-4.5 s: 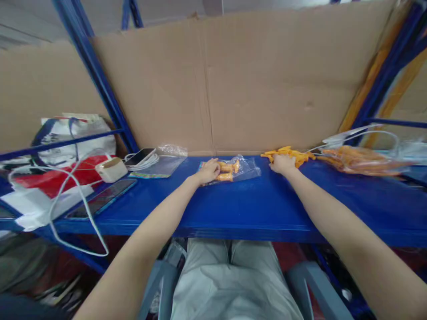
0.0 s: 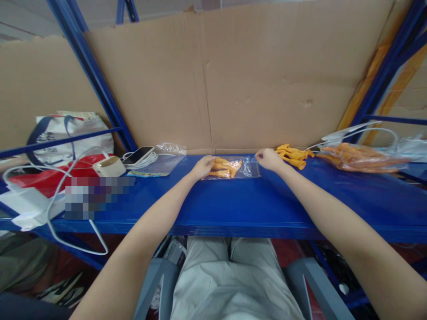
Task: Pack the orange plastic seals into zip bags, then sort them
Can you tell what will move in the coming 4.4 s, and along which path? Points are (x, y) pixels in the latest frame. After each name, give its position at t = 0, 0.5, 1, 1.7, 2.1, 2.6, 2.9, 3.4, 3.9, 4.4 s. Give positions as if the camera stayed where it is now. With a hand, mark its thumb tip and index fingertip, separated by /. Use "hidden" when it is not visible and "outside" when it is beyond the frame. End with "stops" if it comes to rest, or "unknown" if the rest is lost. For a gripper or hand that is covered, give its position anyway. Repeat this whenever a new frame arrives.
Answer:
orange plastic seal: (270, 156) (269, 156) (262, 167) (253, 166) (251, 168) (249, 164) (241, 165) (237, 166) hidden hidden
left hand: (211, 162)/(218, 158) (210, 160)/(214, 163) (209, 161)/(213, 163) (203, 160)/(207, 159) (203, 161)/(206, 160) (203, 162)/(207, 160) (203, 163)/(208, 161) (211, 160)/(214, 159) (218, 164)/(219, 166) (215, 160)/(218, 160)
right hand: (257, 157)/(253, 161) (266, 159)/(265, 160) (267, 168)/(257, 168) (259, 167)/(255, 166) (253, 169)/(252, 171) (249, 166)/(248, 166) (244, 167)/(245, 169) (242, 164)/(239, 160) (251, 162)/(245, 162) (244, 168)/(243, 166)

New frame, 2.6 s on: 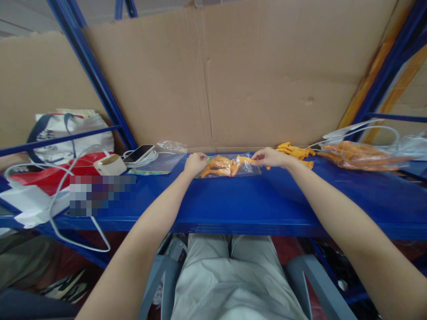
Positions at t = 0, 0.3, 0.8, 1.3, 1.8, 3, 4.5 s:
clear zip bag of orange seals: (230, 165) (230, 165) (230, 165) (232, 164) (232, 166) (232, 166) (231, 175)
orange plastic seal: (250, 162) (242, 163) (238, 164) hidden hidden hidden hidden
left hand: (204, 160)/(208, 158) (204, 161)/(208, 159) (212, 158)/(214, 157) (219, 162)/(220, 164) (216, 158)/(219, 158) (217, 161)/(221, 159) (214, 160)/(217, 160)
right hand: (250, 164)/(249, 165) (245, 165)/(246, 167) (242, 162)/(239, 159) (251, 160)/(246, 160) (244, 166)/(244, 164) (246, 159)/(243, 159) (249, 162)/(250, 164)

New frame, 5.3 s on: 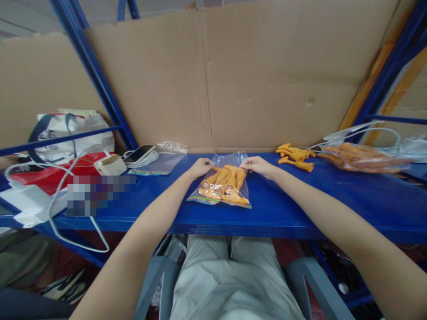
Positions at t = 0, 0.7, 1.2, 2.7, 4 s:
right hand: (240, 167)/(241, 168) (243, 165)/(246, 168) (246, 163)/(243, 161) (252, 166)/(249, 169) (233, 166)/(238, 167)

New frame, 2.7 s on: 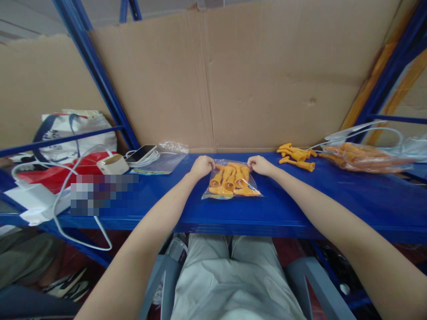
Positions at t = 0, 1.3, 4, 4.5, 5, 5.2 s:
clear zip bag of orange seals: (231, 180) (227, 182) hidden hidden (362, 147) (362, 147)
left hand: (208, 167)/(215, 170) (212, 162)/(219, 163) (210, 158)/(214, 156) (211, 158)/(215, 156) (203, 160)/(207, 160) (190, 162)/(188, 158)
right hand: (253, 166)/(250, 168) (234, 166)/(239, 167) unknown

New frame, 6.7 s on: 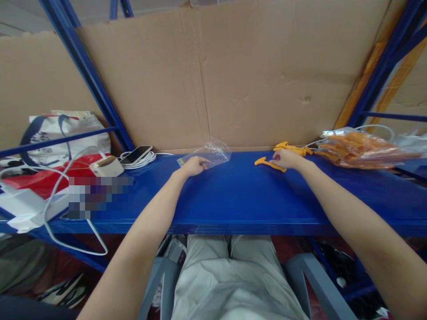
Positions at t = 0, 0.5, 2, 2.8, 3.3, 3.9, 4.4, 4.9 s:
clear zip bag with green strip: (208, 156) (206, 156) (220, 160) (211, 161) (210, 161) (222, 156) (229, 159) (232, 162)
orange plastic seal: (271, 164) (264, 165) (257, 159) (241, 166) (241, 165) (240, 163) (239, 165) (236, 167)
left hand: (200, 169)/(210, 164) (200, 167)/(202, 162) (208, 166)/(212, 162) (218, 168)/(228, 164) (221, 170)/(229, 168) (226, 171)/(242, 162) (224, 167)/(239, 157) (200, 166)/(204, 163)
right hand: (267, 161)/(271, 162) (269, 171)/(269, 168) (263, 158)/(258, 154) (247, 165)/(245, 160) (247, 167)/(245, 161) (241, 166)/(240, 160) (240, 169)/(240, 168) (240, 172)/(241, 170)

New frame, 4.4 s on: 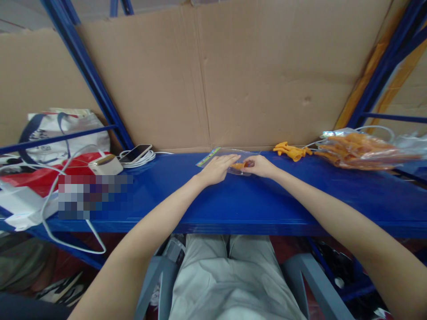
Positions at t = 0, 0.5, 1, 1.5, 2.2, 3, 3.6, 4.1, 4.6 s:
clear zip bag with green strip: (229, 159) (231, 162) (235, 162) (239, 163) (241, 164) (241, 165) (229, 163) (228, 164) (221, 162)
orange plastic seal: (239, 165) (235, 167) (235, 167) (233, 166) (229, 168) (227, 166) (212, 166) (210, 166) (207, 165)
orange plastic seal: hidden hidden hidden hidden hidden hidden hidden (292, 153) (255, 156)
left hand: (223, 167)/(239, 157) (200, 165)/(203, 162) (208, 166)/(214, 163) (212, 167)/(219, 162) (210, 166)/(221, 163) (211, 170)/(225, 164) (200, 164)/(205, 164) (201, 162)/(202, 163) (197, 161)/(196, 162)
right hand: (239, 169)/(240, 168) (239, 172)/(241, 170) (241, 170)/(244, 172) (240, 172)/(243, 171) (241, 172)/(237, 166) (242, 171)/(237, 165) (290, 156)/(292, 153) (286, 156)/(292, 155) (259, 157)/(262, 155)

